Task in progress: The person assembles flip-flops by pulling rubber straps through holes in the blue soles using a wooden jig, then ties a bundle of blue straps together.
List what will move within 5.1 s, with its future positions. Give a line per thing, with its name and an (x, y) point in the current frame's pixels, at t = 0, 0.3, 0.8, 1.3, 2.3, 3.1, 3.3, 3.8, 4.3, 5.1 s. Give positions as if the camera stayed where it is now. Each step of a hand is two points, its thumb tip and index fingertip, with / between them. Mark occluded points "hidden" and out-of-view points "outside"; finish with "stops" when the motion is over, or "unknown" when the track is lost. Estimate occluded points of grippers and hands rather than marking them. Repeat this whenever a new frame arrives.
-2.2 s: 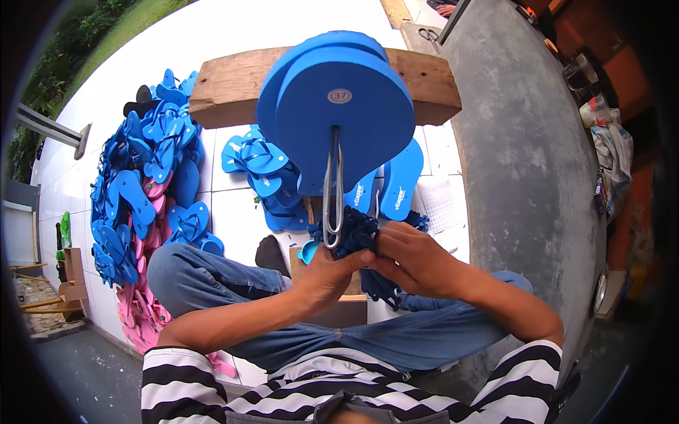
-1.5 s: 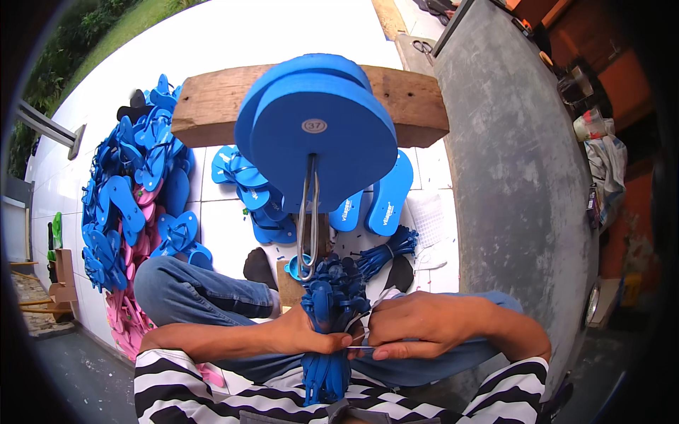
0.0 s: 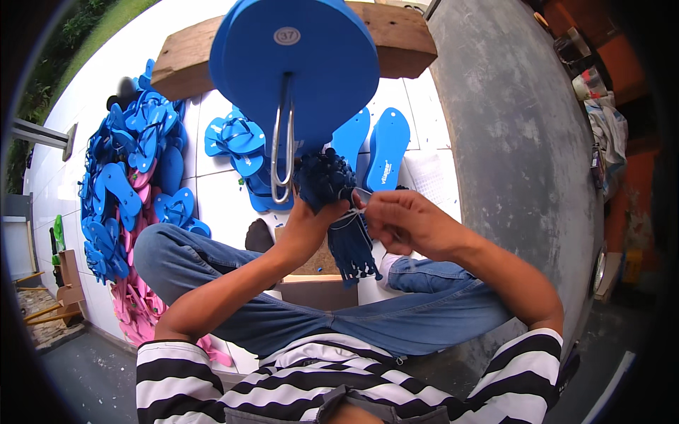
bundle of blue straps: (337, 210) (334, 209) (322, 227) (309, 240) (369, 238) (366, 228) (366, 226) (363, 252) stops
white string tie: (350, 214) (354, 196) (335, 231) (315, 269) hidden hidden hidden hidden hidden hidden
blue rubber strap: hidden hidden hidden hidden hidden hidden hidden hidden (365, 193) (347, 201)
left hand: (345, 203)/(351, 191) (346, 198)/(345, 186) (344, 227)/(344, 213) (316, 252)/(348, 228) (371, 222)/(359, 213) (365, 271)/(375, 256) (368, 265)/(374, 254) (382, 222)/(375, 221) (347, 177)/(355, 172) (343, 165)/(350, 180)
right hand: (373, 206)/(371, 230) (377, 198)/(358, 199) (385, 258)/(379, 249) (415, 240)/(409, 237) (474, 174)/(474, 172) (442, 176)/(450, 171) (409, 199)/(417, 192) (398, 205)/(399, 189) (372, 207)/(371, 199) (358, 249)/(359, 248)

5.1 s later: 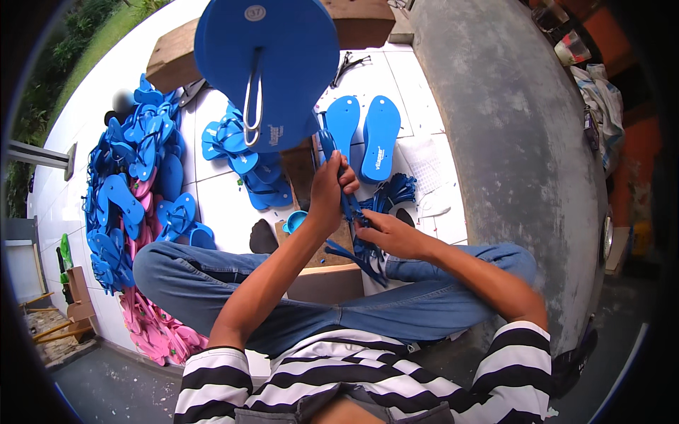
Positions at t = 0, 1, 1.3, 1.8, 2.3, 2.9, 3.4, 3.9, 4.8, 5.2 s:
blue rubber strap: (342, 185) (370, 158) (356, 179) (429, 251) (351, 185) (345, 219) (298, 218) (308, 182) (250, 197) (311, 228)
blue rubber strap: hidden (361, 188) (335, 213) (210, 241) (353, 236) (322, 256) (183, 339) (183, 339) (183, 339) (326, 273)
left hand: (335, 151)/(343, 165) (368, 194)/(363, 182) (319, 217)/(318, 212) (199, 230)/(215, 247) (344, 233)/(351, 237) (363, 335)/(360, 323) outside (307, 229)/(295, 204) (224, 168)/(263, 152) (306, 240)/(300, 235)
right hand: (356, 233)/(359, 233) (372, 166)/(367, 150) (385, 182)/(374, 185) (397, 210)/(407, 224) (359, 149)/(340, 149) (354, 137)/(340, 142) (323, 147)/(318, 152) (322, 135)/(321, 130) (284, 229)/(280, 240) (346, 262)/(347, 258)

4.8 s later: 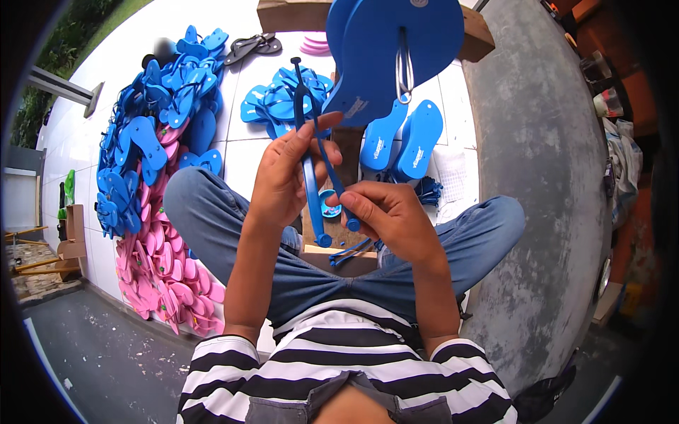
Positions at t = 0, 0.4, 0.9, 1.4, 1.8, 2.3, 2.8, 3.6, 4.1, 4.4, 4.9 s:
blue rubber strap: (316, 159) (345, 207) (338, 239) (343, 238) (338, 239) (337, 247) stops
blue rubber strap: (350, 252) (348, 255) (349, 248) (366, 228) (388, 201) (389, 180) (329, 162) (336, 154) (369, 174) (413, 143) (406, 126)
left hand: (299, 124)/(335, 120) (338, 218)/(332, 213) (337, 243)/(328, 244) (347, 251)/(332, 249) (346, 244)/(341, 223) (342, 149)/(355, 135) (274, 109)/(284, 89) (299, 112)/(306, 88) (385, 195)/(395, 155) (386, 180)/(383, 121) (359, 23)/outside
right hand: (343, 198)/(332, 208) (362, 250)/(364, 247) (357, 246)/(357, 241) (364, 249)/(366, 248) (397, 224)/(395, 211) (397, 201)/(402, 178) (400, 206)/(386, 170) (394, 177)/(377, 163) (372, 169)/(382, 148) (411, 143)/(412, 133) (400, 125)/(415, 105)

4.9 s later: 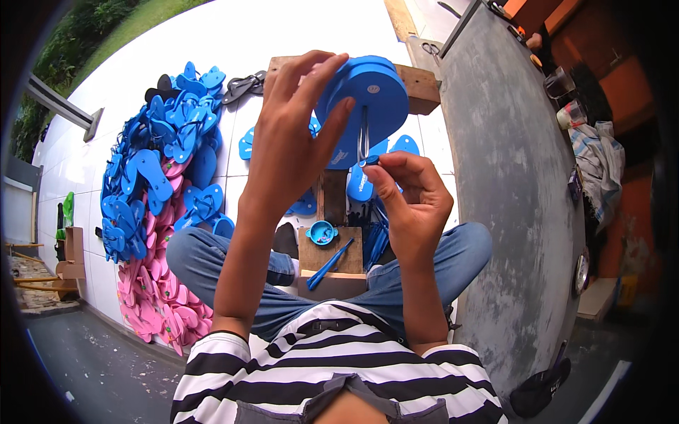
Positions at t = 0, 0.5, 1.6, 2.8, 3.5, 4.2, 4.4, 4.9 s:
blue rubber strap: (372, 175) (375, 180) (366, 160) (369, 321) (341, 258) hidden hidden hidden
blue flip-flop sole: (364, 108) (366, 112) (372, 123) (369, 273) (341, 199) (374, 196) (378, 199) (377, 166)
left hand: (339, 100)/(346, 59) (344, 100)/(365, 67) (357, 124)/(360, 105) (357, 251)/(349, 232) (315, 210)/(296, 186) (361, 198)/(356, 175) (359, 194)/(351, 169) (357, 176)/(351, 148)
right hand: (369, 173)/(380, 157) (364, 181)/(371, 173) (374, 128)/(374, 108) (377, 251)/(378, 238) (387, 206)/(338, 209) (359, 207)/(388, 177) (360, 206)/(389, 170) (364, 188)/(398, 144)

